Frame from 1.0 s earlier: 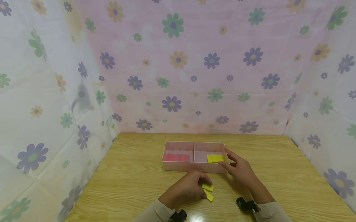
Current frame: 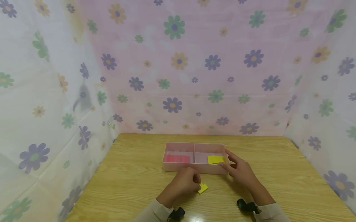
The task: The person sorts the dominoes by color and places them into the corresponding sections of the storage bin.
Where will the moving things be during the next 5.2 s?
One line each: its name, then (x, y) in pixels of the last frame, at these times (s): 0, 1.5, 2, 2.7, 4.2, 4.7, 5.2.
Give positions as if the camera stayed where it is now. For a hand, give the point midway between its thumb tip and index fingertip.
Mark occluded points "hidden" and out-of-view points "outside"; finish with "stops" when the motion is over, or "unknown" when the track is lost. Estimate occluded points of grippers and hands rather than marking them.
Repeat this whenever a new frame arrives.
yellow domino: (201, 184) (202, 180) (203, 171) (200, 159) (206, 150) (206, 156) (206, 157)
left hand: (203, 188) (204, 181) (206, 171) (203, 157) (210, 147) (210, 152) (209, 154)

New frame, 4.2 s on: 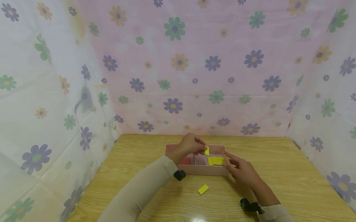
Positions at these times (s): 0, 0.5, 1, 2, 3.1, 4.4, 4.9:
yellow domino: (206, 150) (207, 157) (207, 158) stops
left hand: (211, 148) (210, 153) (210, 155) (208, 154) (218, 143) (230, 148) (223, 159)

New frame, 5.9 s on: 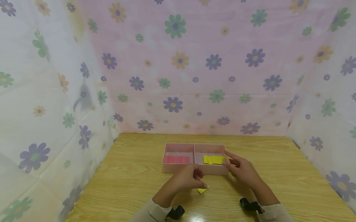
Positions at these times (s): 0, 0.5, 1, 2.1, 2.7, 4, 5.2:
yellow domino: (202, 189) (204, 187) (204, 188) (201, 188) (201, 188) (200, 183) (201, 159)
left hand: (208, 183) (207, 187) (207, 191) (203, 192) (202, 192) (206, 185) (205, 158)

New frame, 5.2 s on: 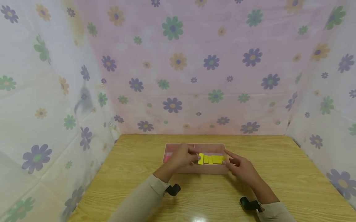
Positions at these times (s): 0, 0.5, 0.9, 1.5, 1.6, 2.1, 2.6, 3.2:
left hand: (204, 157) (203, 151) (203, 150) (203, 150) (204, 150) (206, 153) (205, 154) (205, 151)

